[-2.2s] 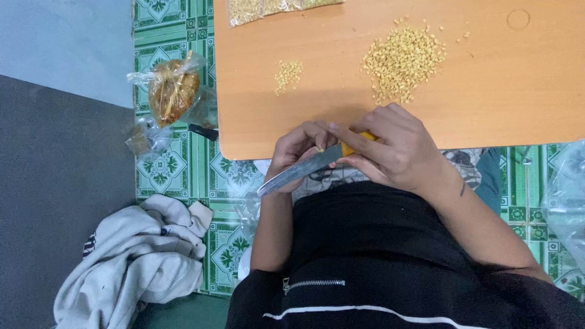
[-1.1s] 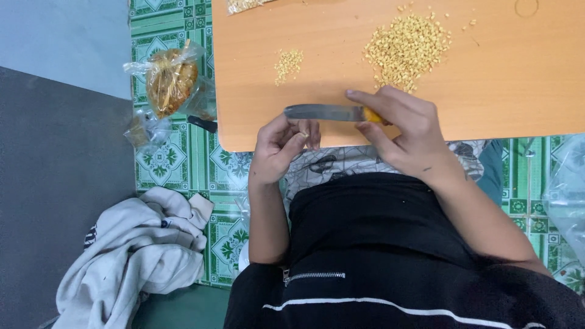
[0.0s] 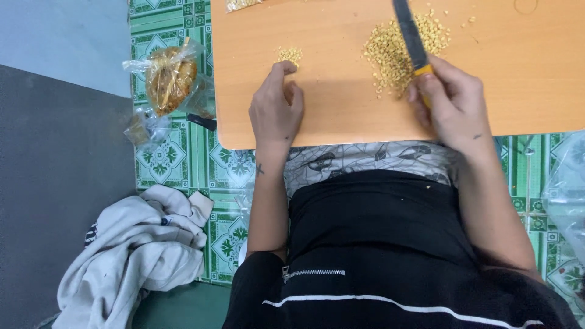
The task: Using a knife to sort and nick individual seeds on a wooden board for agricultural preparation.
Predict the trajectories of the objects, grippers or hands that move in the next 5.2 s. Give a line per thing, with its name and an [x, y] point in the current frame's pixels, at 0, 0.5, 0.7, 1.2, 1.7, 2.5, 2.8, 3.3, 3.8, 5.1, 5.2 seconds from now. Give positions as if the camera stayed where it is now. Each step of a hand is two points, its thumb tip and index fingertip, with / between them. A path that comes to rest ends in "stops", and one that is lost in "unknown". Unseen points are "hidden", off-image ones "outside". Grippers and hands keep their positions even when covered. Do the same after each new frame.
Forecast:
knife with yellow handle: [417, 55] [461, 53] [461, 51] [453, 51] [433, 67] [369, 122] [366, 124] stops
left hand: [288, 87]/[290, 69] [293, 74]/[292, 76] [287, 64]/[290, 52] [373, 72]/[375, 68] [346, 101]/[339, 101] [333, 107]/[331, 101] [333, 106]/[333, 102] stops
right hand: [421, 74]/[408, 49] [463, 70]/[452, 46] [463, 70]/[452, 43] [458, 72]/[444, 48] [439, 95]/[431, 58] [395, 160]/[378, 113] [390, 161]/[375, 114] [389, 161]/[374, 114] [388, 164]/[372, 114] [386, 169]/[381, 118] [385, 168]/[379, 120]

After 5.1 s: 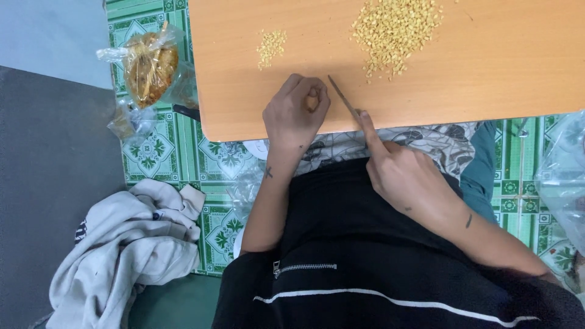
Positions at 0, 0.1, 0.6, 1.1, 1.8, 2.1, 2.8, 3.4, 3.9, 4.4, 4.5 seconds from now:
knife with yellow handle: [356, 114] [352, 115] [348, 114] [344, 109] [349, 110] [355, 108] [472, 35] [477, 28] [477, 25] [466, 33] [461, 40]
left hand: [320, 94]/[319, 91] [321, 91]/[319, 91] [321, 93]/[319, 90] [322, 94]/[318, 89] [300, 91]/[298, 60] [314, 100]/[326, 67] [293, 64]/[286, 40] [353, 66]/[361, 49] [347, 69]/[344, 67] [313, 86]/[313, 76] [313, 92]/[312, 79]
right hand: [377, 160]/[370, 106] [375, 159]/[367, 108] [370, 159]/[362, 105] [363, 150]/[358, 100] [378, 144]/[358, 106] [386, 141]/[363, 112] [485, 66]/[479, 27] [487, 59]/[485, 23] [488, 59]/[488, 21] [478, 63]/[478, 29] [476, 71]/[473, 31]

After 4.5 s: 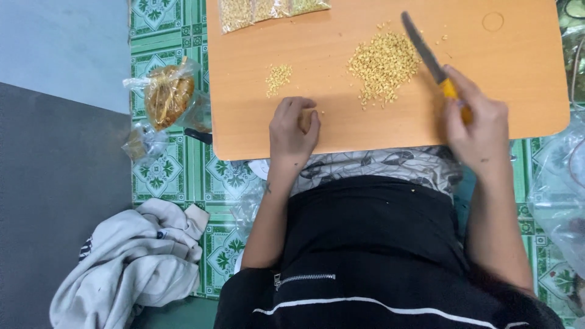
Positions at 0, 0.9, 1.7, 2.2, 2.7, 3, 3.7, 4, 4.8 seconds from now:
knife with yellow handle: [439, 75] [342, 133] [344, 133] [343, 134] [341, 134] [337, 130] [342, 136] stops
right hand: [454, 100]/[448, 68] [366, 172]/[353, 133] [366, 172]/[353, 133] [364, 173]/[351, 135] [362, 172]/[350, 136] [356, 167]/[343, 130] [361, 175]/[350, 135] stops

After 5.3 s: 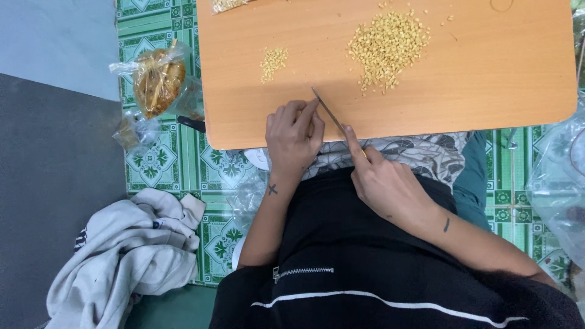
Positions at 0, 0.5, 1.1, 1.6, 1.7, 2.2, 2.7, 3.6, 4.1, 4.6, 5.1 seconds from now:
knife with yellow handle: [341, 127] [343, 123] [339, 129] [356, 123] [358, 122] [347, 121] [345, 123] [353, 112] [353, 87] [349, 86] [346, 88]
left hand: [314, 111]/[317, 102] [312, 109]/[315, 103] [313, 111]/[314, 90] [315, 110]/[315, 89] [315, 110]/[313, 90] [314, 110]/[311, 93] [313, 109]/[312, 93] [315, 105]/[311, 84] [313, 94]/[308, 90] [310, 89]/[307, 92] [307, 91]/[305, 95]
right hand: [360, 169]/[351, 126] [363, 166]/[352, 122] [365, 165]/[347, 133] [383, 156]/[363, 129] [384, 153]/[366, 127] [372, 161]/[352, 129] [368, 161]/[348, 127] [380, 147]/[363, 114] [382, 121]/[363, 86] [377, 119]/[358, 86] [374, 118]/[356, 88]

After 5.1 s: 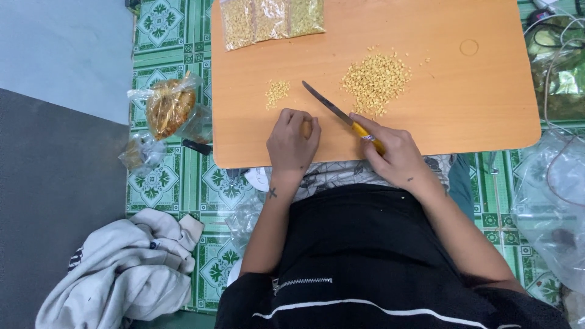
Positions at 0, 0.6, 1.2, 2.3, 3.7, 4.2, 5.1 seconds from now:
knife with yellow handle: [346, 118] [335, 126] [335, 128] [335, 127] [358, 136] [425, 87] [423, 87]
left hand: [311, 120]/[308, 123] [308, 124]/[308, 124] [307, 125]/[310, 124] [309, 124]/[307, 126] [317, 127]/[320, 112] [315, 115]/[312, 114] [345, 96]/[350, 88]
right hand: [370, 145]/[354, 118] [362, 152]/[342, 129] [362, 151]/[341, 130] [361, 150]/[340, 130] [388, 158]/[374, 145] [443, 112]/[442, 89] [442, 112]/[436, 90]

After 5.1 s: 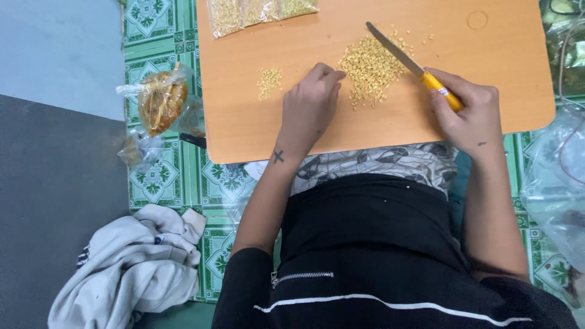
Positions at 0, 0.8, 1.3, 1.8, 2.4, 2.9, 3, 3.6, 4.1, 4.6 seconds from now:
knife with yellow handle: [416, 69] [416, 66] [417, 67] [416, 68] [414, 67] [415, 68] [413, 68] [413, 67] [353, 115] [350, 126]
left hand: [334, 83]/[338, 74] [339, 67]/[341, 66] [341, 66]/[342, 65] [331, 109]/[331, 103] [334, 112]/[329, 113] [331, 111]/[328, 113] [330, 112]/[330, 112] stops
right hand: [437, 95]/[431, 71] [437, 94]/[430, 69] [438, 94]/[431, 70] [437, 95]/[430, 71] [435, 95]/[427, 73] [433, 94]/[428, 73] [434, 94]/[427, 73] [432, 94]/[424, 71] [373, 148]/[359, 115] [367, 163]/[354, 124]

